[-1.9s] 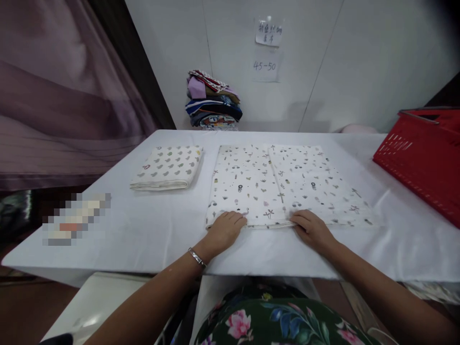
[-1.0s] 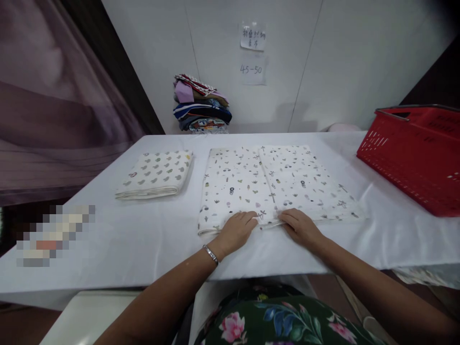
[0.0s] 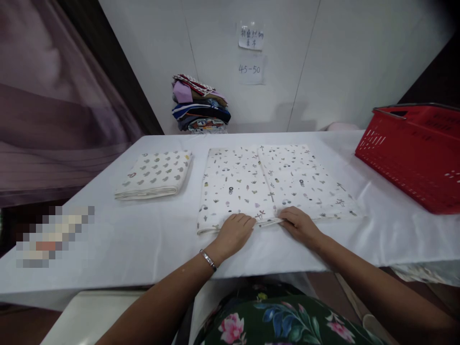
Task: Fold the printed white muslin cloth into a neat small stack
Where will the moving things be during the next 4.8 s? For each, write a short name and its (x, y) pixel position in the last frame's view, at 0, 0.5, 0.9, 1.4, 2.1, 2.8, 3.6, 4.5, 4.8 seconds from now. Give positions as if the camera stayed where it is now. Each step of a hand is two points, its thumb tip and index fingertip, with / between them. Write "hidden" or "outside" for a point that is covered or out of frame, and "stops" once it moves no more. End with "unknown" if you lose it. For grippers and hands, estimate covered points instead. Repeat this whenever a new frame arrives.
left hand: (251, 229)/(254, 224) (243, 224)/(249, 223) (248, 231)/(250, 227) (247, 229)/(249, 231) (245, 229)/(250, 227) (234, 232)/(238, 230) (200, 241)/(208, 236) (195, 242)/(205, 236) (189, 239)/(193, 234)
right hand: (282, 221)/(277, 219) (282, 221)/(277, 219) (282, 221)/(278, 219) (282, 222)/(277, 220) (270, 223)/(265, 220) (251, 227)/(247, 225) (250, 230)/(247, 228) (244, 232)/(240, 232) (245, 231)/(238, 232)

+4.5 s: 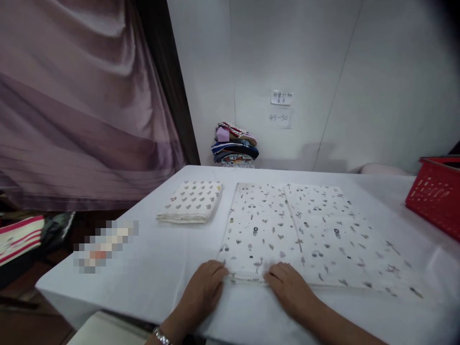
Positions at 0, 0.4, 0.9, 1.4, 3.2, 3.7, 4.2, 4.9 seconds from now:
printed white muslin cloth: (296, 233) (295, 230) (294, 228) (292, 224) (285, 219) (286, 216) (289, 218) (293, 219)
left hand: (219, 282)/(229, 277) (214, 276)/(218, 272) (241, 260)/(241, 246) (241, 238)/(243, 226) (242, 173)/(237, 174) (250, 200)/(246, 193) (241, 229)/(239, 218) (285, 261)/(288, 251)
right hand: (271, 282)/(266, 282) (272, 281)/(264, 281) (262, 280)/(265, 280) (345, 237)/(337, 230) (329, 181)/(334, 179) (325, 199)/(326, 195) (360, 241)/(358, 231) (401, 273)/(388, 264)

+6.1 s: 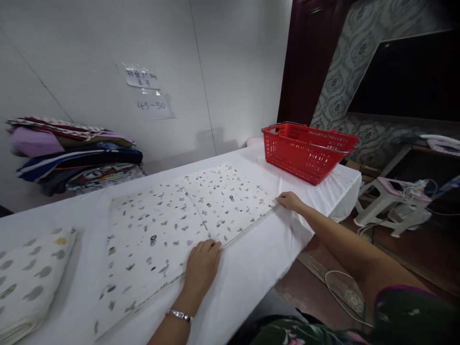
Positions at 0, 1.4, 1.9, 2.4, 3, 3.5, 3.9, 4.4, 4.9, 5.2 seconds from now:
left hand: (219, 250)/(221, 245) (217, 252)/(221, 246) (218, 252)/(221, 246) (218, 253)/(221, 246) (217, 253)/(221, 246) (217, 253)/(220, 245) (213, 257)/(221, 250) (216, 256)/(221, 251) (215, 256)/(221, 252) (214, 256)/(220, 256)

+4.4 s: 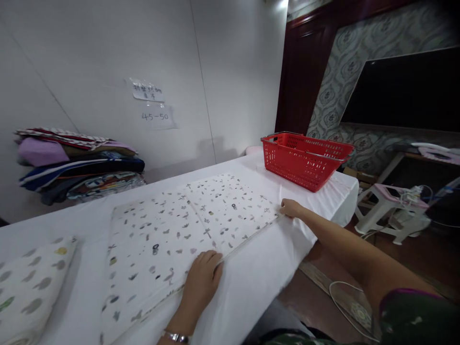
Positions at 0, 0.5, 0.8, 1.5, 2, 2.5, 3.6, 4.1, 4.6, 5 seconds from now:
left hand: (219, 264)/(224, 258) (218, 264)/(224, 259) (217, 264)/(224, 264) (115, 340)/(123, 330) outside/(117, 338) outside/(124, 337) (142, 324)/(150, 325) (141, 326)/(148, 324) (138, 329)/(146, 328) outside/(130, 330)
right hand: (282, 212)/(281, 208) (260, 214)/(257, 203) (258, 215)/(257, 205) (242, 229)/(236, 219) (186, 291)/(179, 296) (183, 290)/(179, 295) (187, 287)/(179, 297) (177, 302)/(172, 304) (166, 308)/(160, 311) (161, 304)/(161, 309)

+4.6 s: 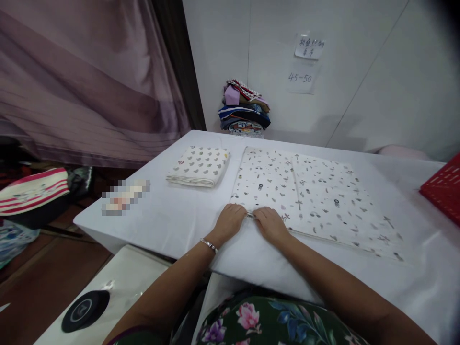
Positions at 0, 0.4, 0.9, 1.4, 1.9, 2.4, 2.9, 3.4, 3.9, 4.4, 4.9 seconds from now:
left hand: (243, 215)/(245, 218) (236, 216)/(240, 212) (233, 216)/(231, 212) (227, 212)/(228, 212) (228, 210)/(228, 211) (252, 215)/(257, 209) (297, 227)/(294, 229) (296, 224)/(293, 226) stops
right hand: (257, 219)/(253, 217) (255, 215)/(253, 217) (255, 215)/(252, 217) (253, 217)/(250, 219) (270, 219)/(263, 215) (321, 234)/(311, 225) (327, 234)/(319, 230) (329, 231)/(321, 229) (328, 232)/(320, 233) (329, 232)/(323, 237) (330, 235)/(321, 232)

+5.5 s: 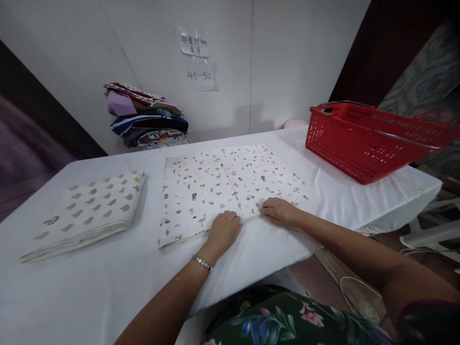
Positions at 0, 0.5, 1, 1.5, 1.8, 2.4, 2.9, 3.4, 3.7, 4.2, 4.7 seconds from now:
left hand: (239, 224)/(238, 224) (238, 220)/(237, 222) (237, 222)/(238, 224) (236, 222)/(238, 225) (234, 222)/(238, 224) (251, 219)/(254, 218) (255, 216)/(258, 217) (255, 215)/(260, 213) (255, 216)/(260, 214) (257, 216)/(262, 212) (257, 217)/(261, 216)
right hand: (266, 215)/(261, 216) (265, 213)/(260, 214) (262, 212)/(259, 212) (263, 212)/(261, 214) (265, 211)/(261, 212) (272, 213)/(262, 213) (275, 213)/(268, 211) (300, 203)/(293, 200) (314, 192)/(308, 190) (304, 193)/(307, 192) (308, 193)/(310, 192)

